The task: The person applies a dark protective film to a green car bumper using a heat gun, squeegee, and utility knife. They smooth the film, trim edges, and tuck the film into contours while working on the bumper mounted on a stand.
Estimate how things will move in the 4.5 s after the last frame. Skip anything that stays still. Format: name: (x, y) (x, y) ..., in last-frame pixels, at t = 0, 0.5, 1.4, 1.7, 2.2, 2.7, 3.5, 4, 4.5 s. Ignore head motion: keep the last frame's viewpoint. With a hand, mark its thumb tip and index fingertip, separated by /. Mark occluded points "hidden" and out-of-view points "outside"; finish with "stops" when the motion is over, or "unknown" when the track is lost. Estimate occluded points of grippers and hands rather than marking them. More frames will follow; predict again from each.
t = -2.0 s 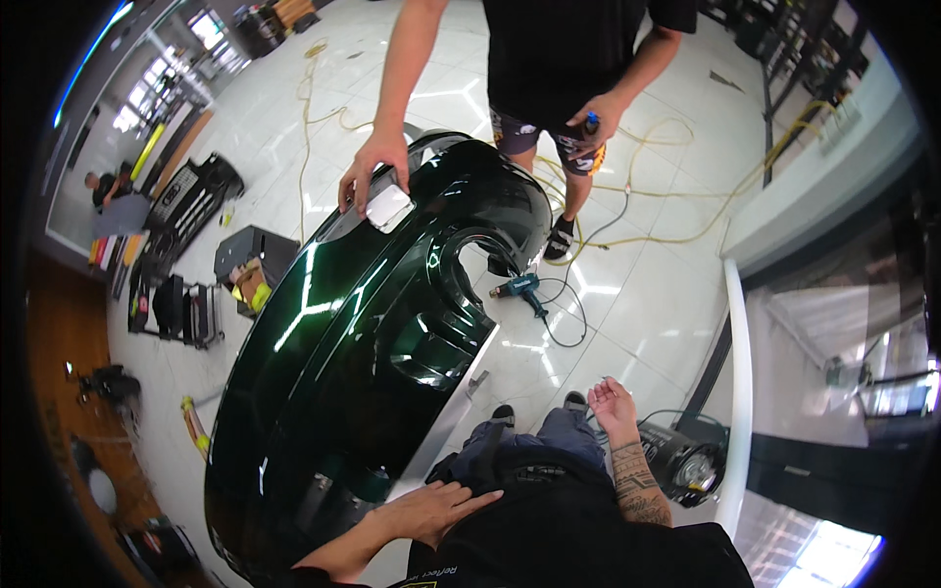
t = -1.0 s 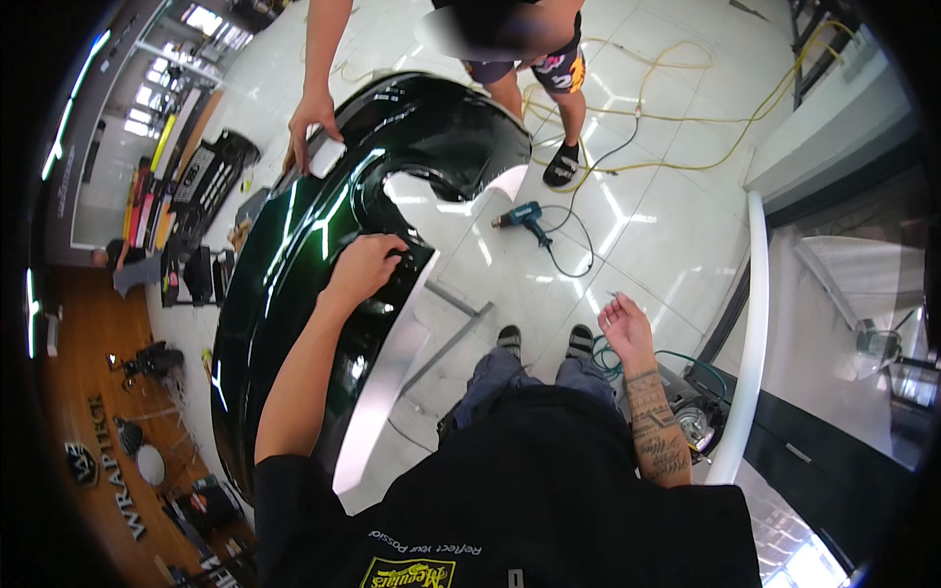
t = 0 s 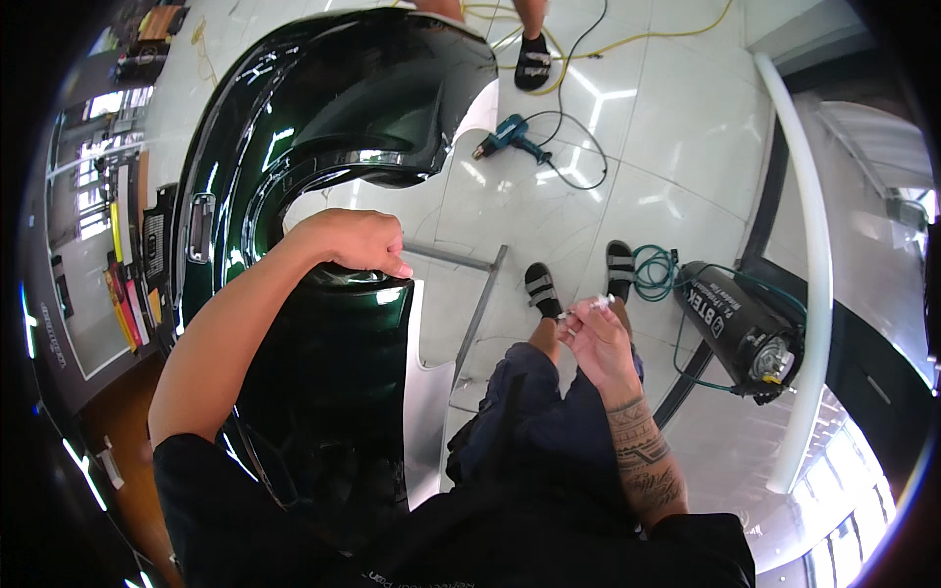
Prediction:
small white syringe: (587, 309) (473, 312) (478, 291) (455, 290) (451, 288) (442, 292) (445, 292) (443, 290) (466, 279)
left hand: (408, 276)/(373, 269) (391, 301)/(367, 281) (387, 311)/(354, 303) (382, 302)/(348, 281) (384, 301)/(349, 279) (387, 303)/(352, 281) (380, 304)/(353, 283) (382, 301)/(354, 288) (389, 295)/(350, 271)
right hand: (585, 310)/(581, 309) (456, 318)/(449, 309) (456, 303)/(449, 295) (442, 297)/(435, 288) (433, 292)/(427, 283) (424, 298)/(418, 292) (425, 298)/(419, 290) (424, 296)/(417, 288) (452, 281)/(444, 274)

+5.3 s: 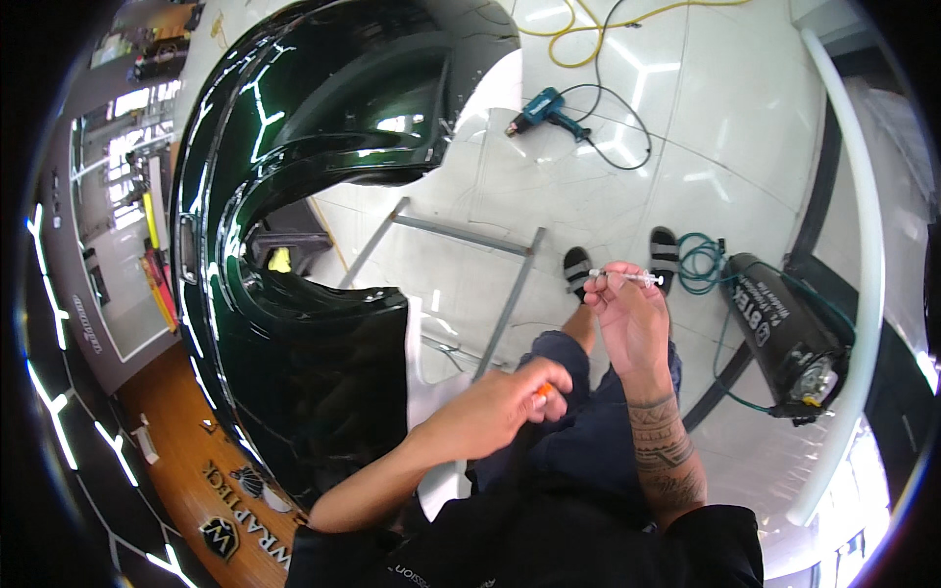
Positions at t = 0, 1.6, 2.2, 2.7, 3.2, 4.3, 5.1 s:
small white syringe: (625, 276) (727, 376) hidden hidden hidden hidden hidden
orange needle cap: (544, 391) (656, 405) hidden hidden hidden hidden hidden
left hand: (534, 403)/(554, 388) (656, 421)/(644, 400) unknown
right hand: (613, 278)/(607, 268) (679, 395)/(688, 395) (551, 425)/(542, 397) (544, 397)/(548, 374) (513, 456)/(514, 431) (556, 495)/(557, 466) outside

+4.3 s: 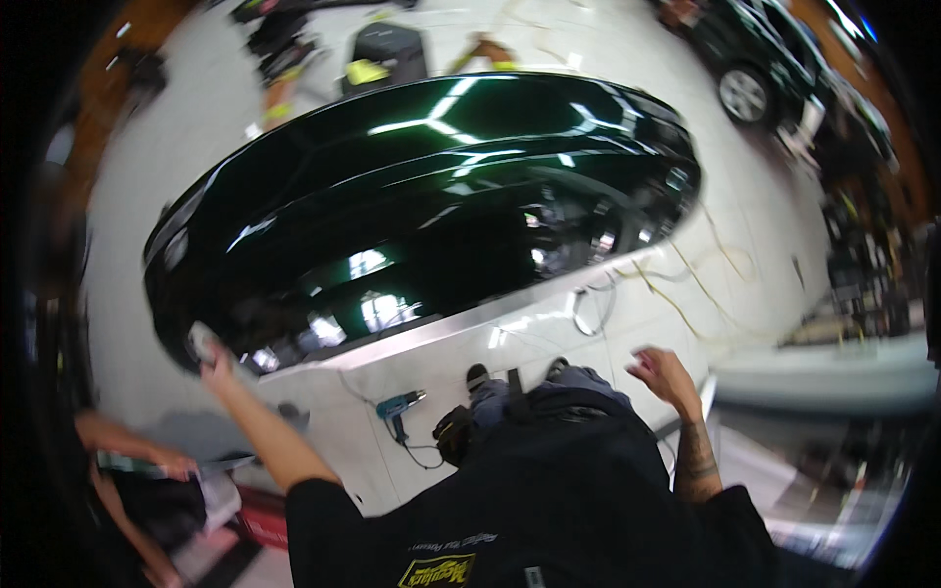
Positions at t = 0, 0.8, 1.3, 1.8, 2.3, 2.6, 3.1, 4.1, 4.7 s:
slim metal utility knife: hidden hidden hidden (770, 260) (751, 243) (749, 243) (736, 239) (726, 251) (715, 251)
left hand: (198, 354)/(199, 344) (532, 314)/(533, 314) (616, 331)/(611, 331) (651, 302)/(648, 304) (650, 220)/(635, 204) (644, 225)/(638, 212) (639, 244)/(639, 241) (653, 243)/(647, 242) (697, 350)/(700, 332)
right hand: (627, 371)/(636, 355) (698, 534)/(686, 511) (829, 350)/(826, 338) (769, 282)/(765, 262) (756, 259)/(749, 254) (757, 253)/(750, 251) (746, 247)/(741, 246) (735, 255)/(732, 256) (720, 261)/(721, 262)

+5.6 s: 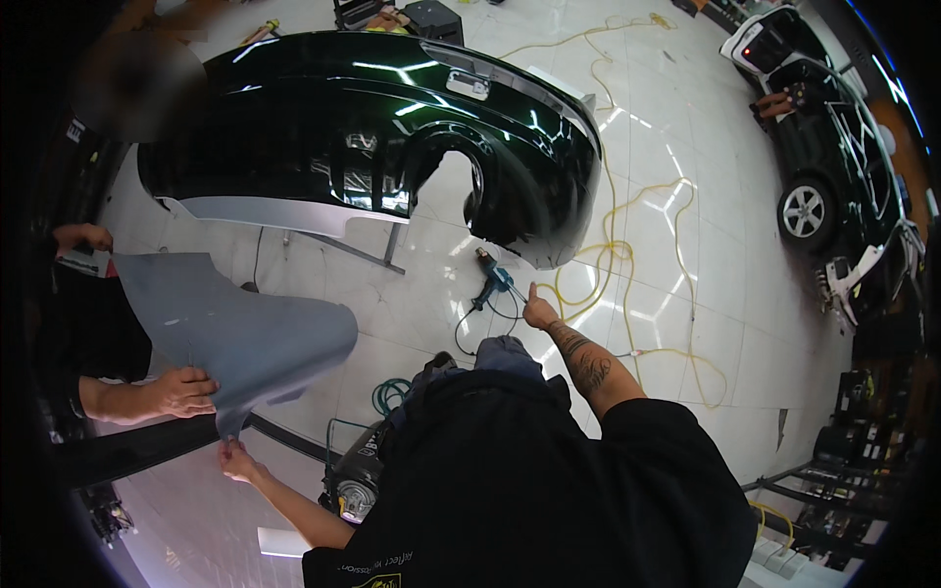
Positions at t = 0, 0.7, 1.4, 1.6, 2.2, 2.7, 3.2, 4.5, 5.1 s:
slim metal utility knife: (519, 295) (336, 348) (324, 321) (320, 305) (284, 319) (256, 305) (276, 288) (303, 275) (303, 284)
dark green film sheet with grey backing: (235, 331) (203, 309) (238, 277) (227, 268) (219, 284) (224, 316) (238, 316) (257, 299) (253, 300)
left hand: (229, 437)/(222, 440) (317, 348)/(317, 353) (322, 337)/(342, 341) (330, 334)/(354, 327) (322, 366)/(323, 349) (320, 395)/(331, 386) (325, 395)/(333, 388) (340, 385)/(354, 370) (341, 388)/(357, 375)
right hand: (526, 307)/(535, 290) (333, 366)/(323, 340) (304, 328)/(328, 324) (302, 317)/(334, 316) (271, 312)/(288, 306) (265, 309)/(283, 305) (282, 297)/(298, 291) (306, 271)/(331, 266) (302, 294)/(325, 287)

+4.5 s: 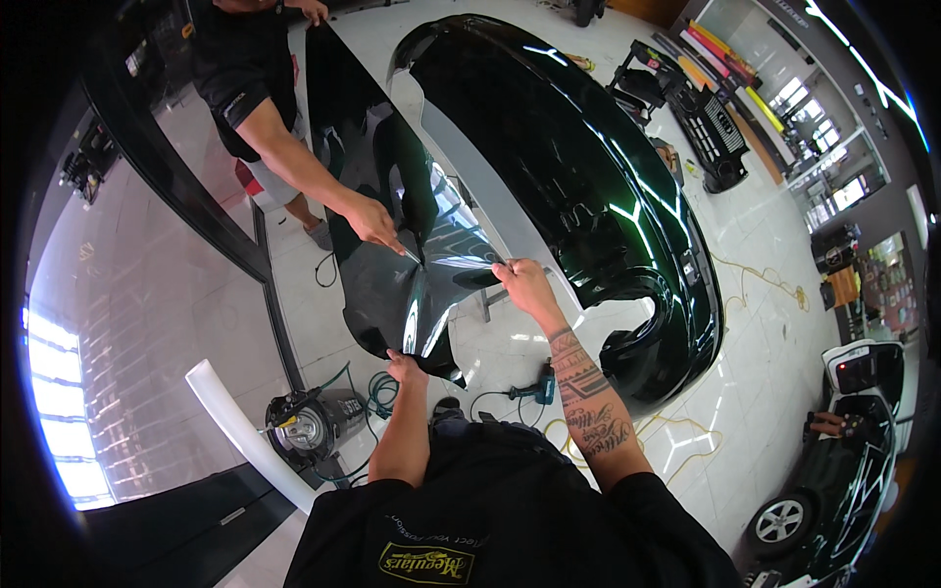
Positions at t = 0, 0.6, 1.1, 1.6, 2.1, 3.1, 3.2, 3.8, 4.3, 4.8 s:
slim metal utility knife: (485, 265) (486, 272) (473, 281) (487, 304) (491, 289) (513, 275) (507, 273) (599, 262) (649, 256) (638, 276)
dark green film sheet with grey backing: (397, 228) (395, 226) (392, 220) (434, 243) (443, 245) (435, 343) (432, 343) (411, 358) (305, 426) (314, 435)
dark green film strip: hidden hidden hidden hidden hidden (483, 150) (480, 149) (594, 133) (566, 171) (557, 178)
left hand: (384, 349)/(403, 350) (385, 352)/(402, 355) (389, 356)/(407, 359) (395, 346)/(409, 354) (397, 336)/(409, 342) (392, 359)/(403, 363) (391, 360)/(401, 364) (377, 332)/(361, 344) (280, 529)/(282, 531) (288, 500)/(287, 497)
right hand: (494, 266)/(508, 281) (482, 279)/(494, 290) (474, 284)/(488, 295) (488, 310)/(496, 313) (500, 302)/(504, 298) (520, 287)/(527, 284) (515, 285)/(523, 281) (673, 188)/(680, 208) (662, 245)/(665, 259) (646, 270)/(648, 281)

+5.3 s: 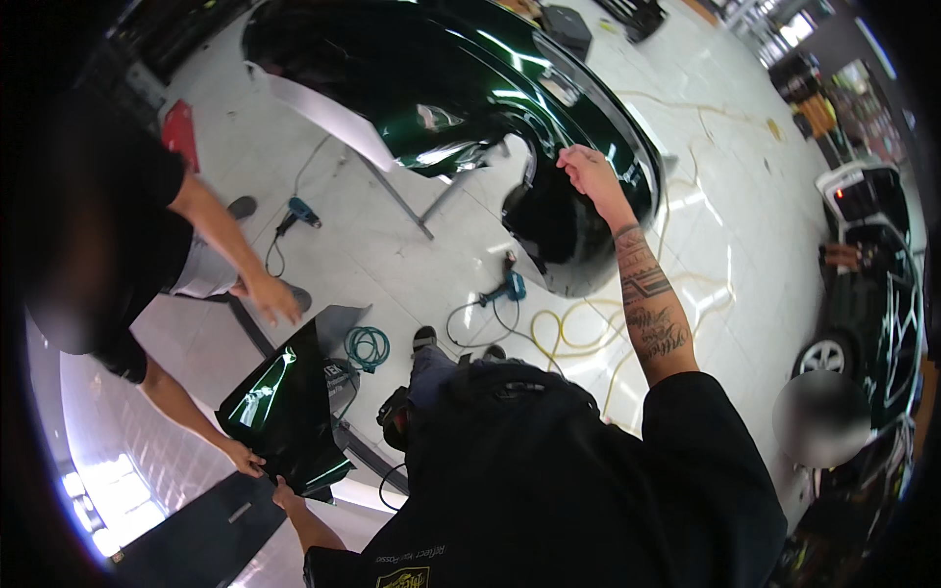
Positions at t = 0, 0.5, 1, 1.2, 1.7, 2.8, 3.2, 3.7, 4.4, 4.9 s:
slim metal utility knife: (562, 141) (602, 303) (588, 351) (555, 382) (531, 327) (577, 237) (613, 252) (600, 231) (594, 230) (583, 221)
dark green film sheet with grey backing: (287, 409) (215, 224) stops
dark green film strip: (419, 103) (386, 96) (386, 96) (386, 96) (386, 96) hidden hidden hidden hidden hidden
left hand: (274, 469)/(285, 479) (232, 386)/(215, 404) (294, 143)/(289, 150) (322, 240)/(319, 249) (492, 260)/(495, 255) (505, 225)/(503, 209) (515, 242)/(515, 228) (533, 246)/(531, 235) (536, 233)/(534, 232) (513, 214)/(514, 206)
right hand: (563, 152)/(562, 169) (603, 322)/(594, 319) (585, 366)/(577, 361) (550, 396)/(543, 391) (533, 342)/(522, 336) (542, 254)/(563, 244) (589, 254)/(614, 251) (586, 245)/(605, 236) (584, 244)/(602, 235) (579, 239)/(597, 230)

